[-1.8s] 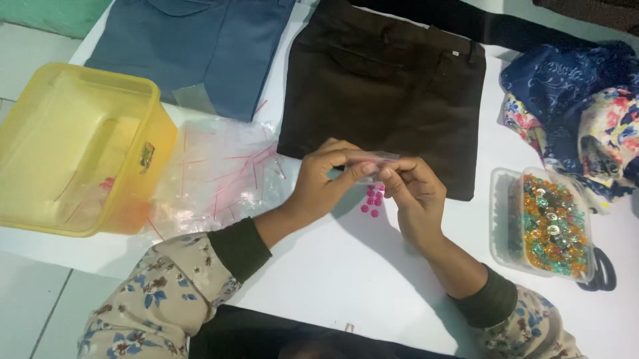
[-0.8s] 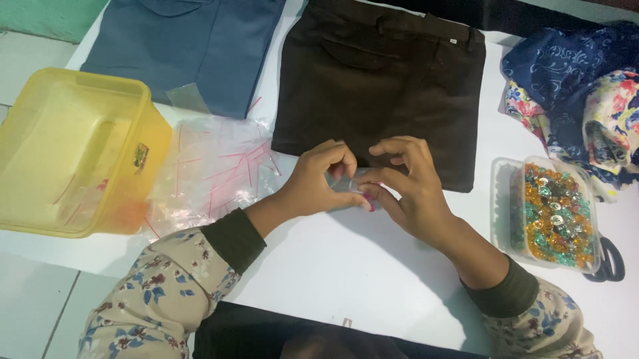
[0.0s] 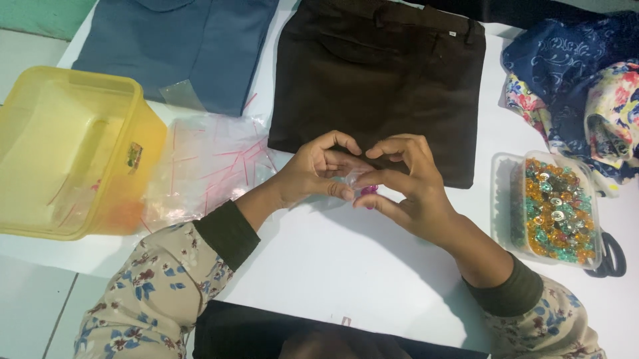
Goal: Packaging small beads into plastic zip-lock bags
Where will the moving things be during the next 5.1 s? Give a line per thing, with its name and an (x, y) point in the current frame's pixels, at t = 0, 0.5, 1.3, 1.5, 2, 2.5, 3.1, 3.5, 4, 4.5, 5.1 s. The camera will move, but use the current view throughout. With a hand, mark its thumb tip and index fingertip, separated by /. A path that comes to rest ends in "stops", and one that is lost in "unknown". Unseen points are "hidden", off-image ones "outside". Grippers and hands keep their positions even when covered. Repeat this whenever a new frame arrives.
small clear zip-lock bag: (353, 182) (349, 181) (341, 149) (341, 149) (353, 162) (346, 151) (366, 174) (351, 155) (351, 158) (360, 170) (354, 164)
pink bead: (370, 206) (370, 206) (370, 206) (370, 206) (370, 206) (371, 205) (374, 172) hidden hidden hidden hidden
left hand: (354, 199)/(358, 151) (357, 201)/(360, 153) (355, 170)/(337, 127) (354, 170)/(337, 129) (362, 184)/(351, 139) (357, 171)/(340, 127) (374, 198)/(365, 144) (361, 175)/(346, 126) (360, 178)/(347, 129) (369, 189)/(360, 139) (363, 182)/(353, 135)
right hand: (355, 199)/(360, 186) (356, 197)/(356, 194) (358, 204)/(356, 206) (354, 199)/(353, 199) (382, 170)/(378, 164) (375, 209)/(374, 204) (380, 174)/(378, 165) (375, 191)/(374, 186) (366, 195)/(368, 189) (373, 196)/(375, 184) (381, 193)/(375, 188)

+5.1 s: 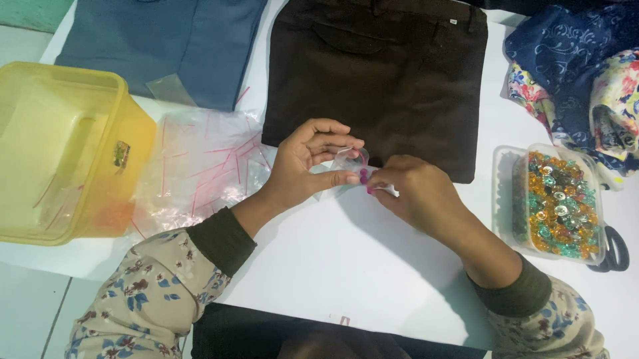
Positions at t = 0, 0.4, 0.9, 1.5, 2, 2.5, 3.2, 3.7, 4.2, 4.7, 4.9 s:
small clear zip-lock bag: (348, 162) (349, 162) (351, 164) (346, 159) (355, 171) (347, 158) (355, 173) (348, 165) (350, 165) (357, 176) (351, 165)
pink bead: (363, 179) (363, 179) (363, 179) (364, 180) (370, 166) hidden hidden hidden hidden hidden hidden
pink bead: (363, 173) (363, 173) (363, 173) hidden hidden (365, 172) (373, 162) hidden hidden hidden hidden
left hand: (357, 180)/(348, 131) (357, 180)/(347, 131) (363, 182)/(351, 132) (356, 177)/(344, 130) (365, 190)/(356, 139) (358, 176)/(343, 129) (366, 192)/(357, 141) (359, 182)/(348, 133) (359, 183)/(349, 135) (370, 195)/(363, 143) (361, 180)/(350, 133)
right hand: (377, 190)/(371, 185) (371, 194)/(366, 184) (377, 163)/(381, 150) (367, 182)/(369, 180) (368, 168)/(376, 161) (367, 170)/(366, 164) (375, 163)/(379, 154) (373, 177)/(373, 170) (374, 188)/(373, 183) (368, 175)/(368, 165) (385, 156)/(383, 147)

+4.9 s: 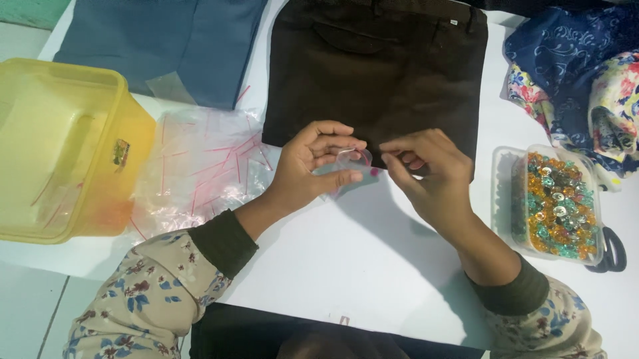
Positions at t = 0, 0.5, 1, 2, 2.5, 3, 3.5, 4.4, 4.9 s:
small clear zip-lock bag: (351, 164) (349, 162) (350, 169) (360, 174) (362, 180) (352, 174) (267, 189) (95, 185) (94, 192)
left hand: (362, 179)/(351, 131) (358, 177)/(348, 131) (363, 178)/(354, 129) (362, 187)/(370, 137) (375, 185)/(375, 158) (352, 157)/(354, 159) (262, 176)/(258, 168) (22, 192)/(33, 189) (28, 197)/(32, 186)
right hand: (385, 155)/(384, 146) (375, 174)/(374, 169) (375, 159)/(372, 152) (367, 167)/(373, 156) (366, 170)/(372, 151) (371, 166)/(374, 159) (274, 194)/(273, 171) (96, 169)/(100, 165) (92, 201)/(97, 181)

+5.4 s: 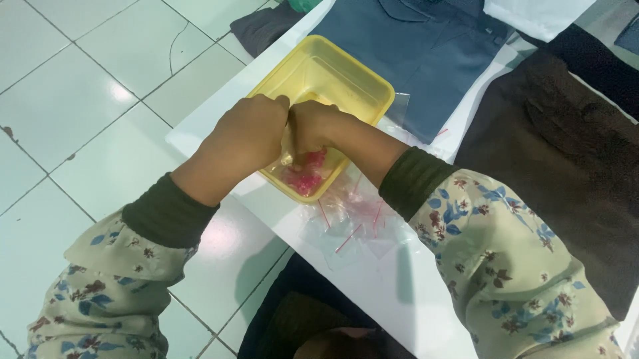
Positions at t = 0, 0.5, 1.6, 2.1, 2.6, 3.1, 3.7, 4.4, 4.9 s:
left hand: (269, 139)/(271, 124) (262, 98)/(263, 68) (271, 85)/(282, 69) (410, 130)/(442, 106) outside outside outside outside outside
right hand: (295, 160)/(298, 138) (273, 172)/(302, 161) (309, 148)/(310, 145) (420, 151)/(397, 133) outside outside outside outside outside

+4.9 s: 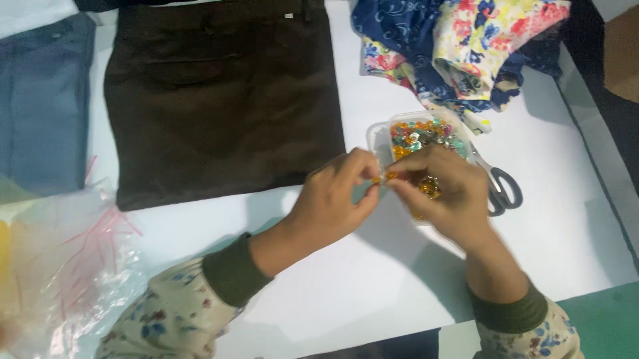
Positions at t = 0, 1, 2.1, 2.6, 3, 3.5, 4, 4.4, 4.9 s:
amber bead: (377, 179) (245, 212) stops
amber bead: (390, 177) (257, 210) stops
amber bead: hidden hidden hidden (413, 186) (304, 218) (245, 227) (242, 227) (245, 222) (245, 222)
amber bead: hidden hidden hidden (420, 174) (330, 215) (262, 222) (258, 223) stops
left hand: (376, 188)/(377, 175) (246, 223)/(232, 209) (410, 190)/(410, 183) (413, 186)/(406, 184) (303, 221)/(303, 219) (238, 234)/(234, 227) (240, 228)/(234, 229) (314, 236)/(314, 237) (410, 192)/(412, 191)
right hand: (384, 185)/(390, 168) (260, 216)/(254, 207) (425, 184)/(416, 170) (425, 183)/(422, 165) (328, 223)/(325, 206) (261, 227)/(259, 218) (259, 227)/(257, 220) (319, 212)/(312, 201) (435, 194)/(425, 176)

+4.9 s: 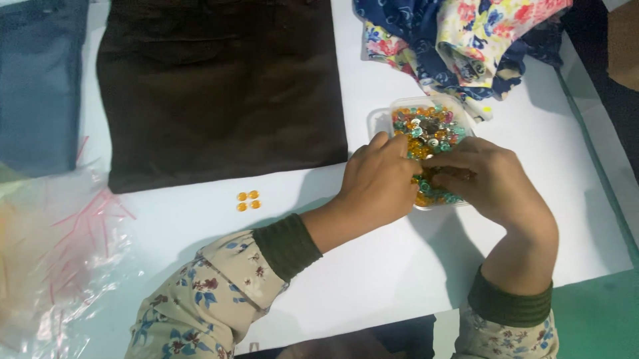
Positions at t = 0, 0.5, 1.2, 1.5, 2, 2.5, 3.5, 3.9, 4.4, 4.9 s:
amber bead: hidden hidden (274, 204) (252, 221) (244, 216) stops
amber bead: hidden hidden (311, 223) (273, 217) (258, 215) stops
left hand: (412, 180)/(414, 178) (414, 176)/(408, 184) (274, 206)/(268, 202) (244, 225)/(244, 217) (238, 227)/(238, 214) (251, 229)/(247, 232) (414, 149)/(413, 153) (412, 145)/(412, 147) (412, 144)/(411, 144) (411, 149)/(407, 142)
right hand: (437, 182)/(427, 163) (435, 180)/(426, 169) (304, 226)/(302, 222) (271, 215)/(266, 215) (256, 214)/(251, 215) (271, 209)/(268, 211) (435, 160)/(424, 147) (434, 161)/(426, 148) (435, 157)/(426, 144) (432, 154)/(427, 141)

